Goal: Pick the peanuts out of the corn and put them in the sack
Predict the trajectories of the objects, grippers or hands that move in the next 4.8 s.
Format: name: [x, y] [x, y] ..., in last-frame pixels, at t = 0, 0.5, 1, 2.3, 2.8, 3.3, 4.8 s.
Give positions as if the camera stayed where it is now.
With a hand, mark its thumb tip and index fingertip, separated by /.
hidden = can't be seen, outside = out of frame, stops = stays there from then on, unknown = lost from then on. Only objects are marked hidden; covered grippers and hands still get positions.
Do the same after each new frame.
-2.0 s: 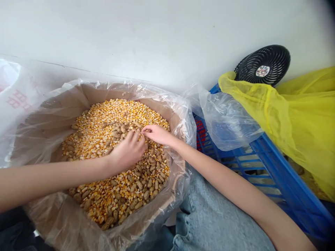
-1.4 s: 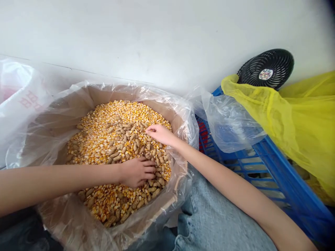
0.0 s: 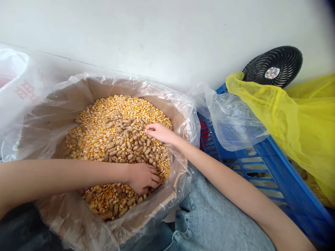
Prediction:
left hand: [150, 192]/[156, 192] [151, 174]/[154, 169] [132, 144]/[135, 145] [139, 177]/[146, 175] [151, 183]/[156, 184] [133, 138]/[139, 137] [98, 107]/[101, 100]
right hand: [147, 132]/[145, 134] [147, 131]/[144, 134] [148, 129]/[146, 131] [152, 122]/[148, 125] [149, 123]/[145, 126] [150, 124]/[147, 128] [128, 143]/[125, 137]

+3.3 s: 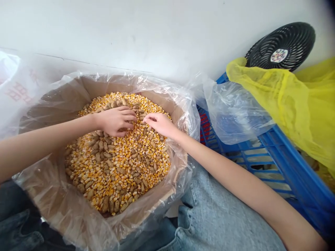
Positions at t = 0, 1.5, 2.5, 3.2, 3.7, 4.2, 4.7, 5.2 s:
handful of peanuts in shells: hidden hidden hidden hidden [76, 104] [75, 106] [75, 109] [80, 113]
handful of peanuts in shells: hidden hidden hidden hidden [150, 111] [147, 116] [143, 117] [144, 118]
left hand: [130, 135]/[136, 133] [93, 106]/[96, 98] [98, 114]/[103, 111] [98, 123]/[99, 120] [74, 102]/[78, 96] [95, 121]/[89, 120] [77, 100]/[77, 108] [84, 108]/[89, 102]
right hand: [146, 119]/[143, 124] [125, 140]/[122, 134] [145, 109]/[142, 108] [139, 118]/[141, 119] [152, 101]/[149, 105] [145, 102]/[143, 112] [142, 103]/[139, 112] [140, 108]/[138, 113]

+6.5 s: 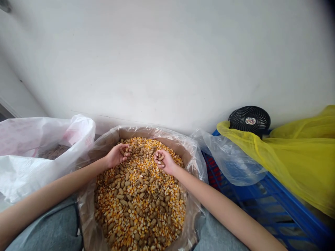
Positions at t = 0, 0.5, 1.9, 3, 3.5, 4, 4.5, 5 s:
handful of peanuts in shells: [126, 151] hidden [124, 158] [124, 159] [121, 155] [122, 156] stops
handful of peanuts in shells: [159, 159] hidden [155, 171] [155, 168] [155, 168] [155, 167] stops
left hand: [128, 146]/[129, 147] [135, 160]/[134, 160] [130, 153]/[133, 154] [130, 152]/[128, 158] [127, 145]/[124, 151] [131, 170]/[127, 172] [132, 177]/[126, 176] [128, 150]/[127, 155]
right hand: [158, 151]/[158, 156] [151, 166]/[149, 165] [149, 161]/[154, 168] [149, 159]/[152, 163] [150, 158]/[153, 165] [145, 176]/[141, 173] [144, 176]/[142, 174] [152, 156]/[154, 161]

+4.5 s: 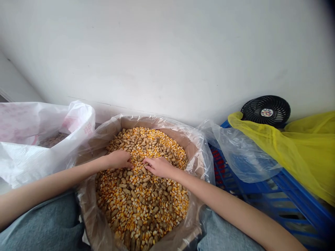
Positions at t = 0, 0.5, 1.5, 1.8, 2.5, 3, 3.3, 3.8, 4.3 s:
handful of peanuts in shells: [159, 157] [159, 156] [147, 162] [151, 161] [159, 156] [156, 162] [157, 160] [159, 156] [162, 152]
left hand: [134, 167]/[128, 166] [130, 140]/[129, 145] [138, 154]/[134, 154] [140, 158]/[138, 158] [125, 135]/[126, 138] [129, 138]/[130, 140] [138, 152]/[138, 152] [144, 161]/[141, 160] [130, 137]/[130, 142]
right hand: [146, 167]/[144, 164] [156, 146]/[157, 152] [141, 166]/[144, 165] [142, 175]/[144, 169] [154, 149]/[153, 152] [150, 154]/[149, 158] [149, 157]/[151, 162] [148, 163]/[150, 160] [159, 146]/[158, 147]

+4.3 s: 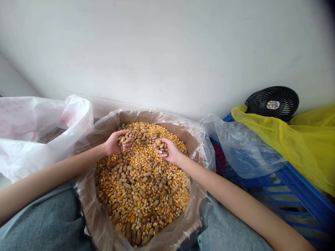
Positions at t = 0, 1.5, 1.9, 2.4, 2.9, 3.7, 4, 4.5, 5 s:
handful of peanuts in shells: [125, 142] hidden hidden [126, 142] [128, 144] [127, 148] [127, 149] [123, 139] [125, 146]
handful of peanuts in shells: [162, 147] hidden hidden [159, 150] [158, 155] [157, 156] [157, 156] [161, 150] [161, 155]
left hand: [129, 132]/[129, 136] [141, 168]/[141, 167] [143, 156]/[142, 158] [131, 135]/[132, 138] [134, 134]/[133, 141] [132, 170]/[132, 167] [135, 144]/[133, 150] [128, 129]/[128, 134] [134, 136]/[131, 143]
right hand: [159, 140]/[158, 142] [149, 162]/[150, 160] [147, 156]/[149, 159] [159, 143]/[156, 145] [154, 142]/[154, 153] [148, 180]/[147, 176] [151, 150]/[151, 155] [158, 143]/[156, 145] [152, 144]/[154, 152]

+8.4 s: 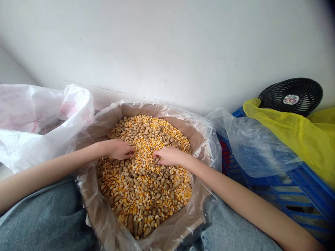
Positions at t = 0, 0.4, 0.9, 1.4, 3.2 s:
left hand: [133, 156]/[131, 155] [133, 158]/[129, 157] [139, 142]/[136, 146] [107, 105]/[108, 109] [26, 92]/[47, 85]
right hand: [160, 161]/[157, 159] [158, 162]/[156, 159] [153, 153]/[151, 153] [157, 140]/[158, 144] [161, 139]/[159, 139]

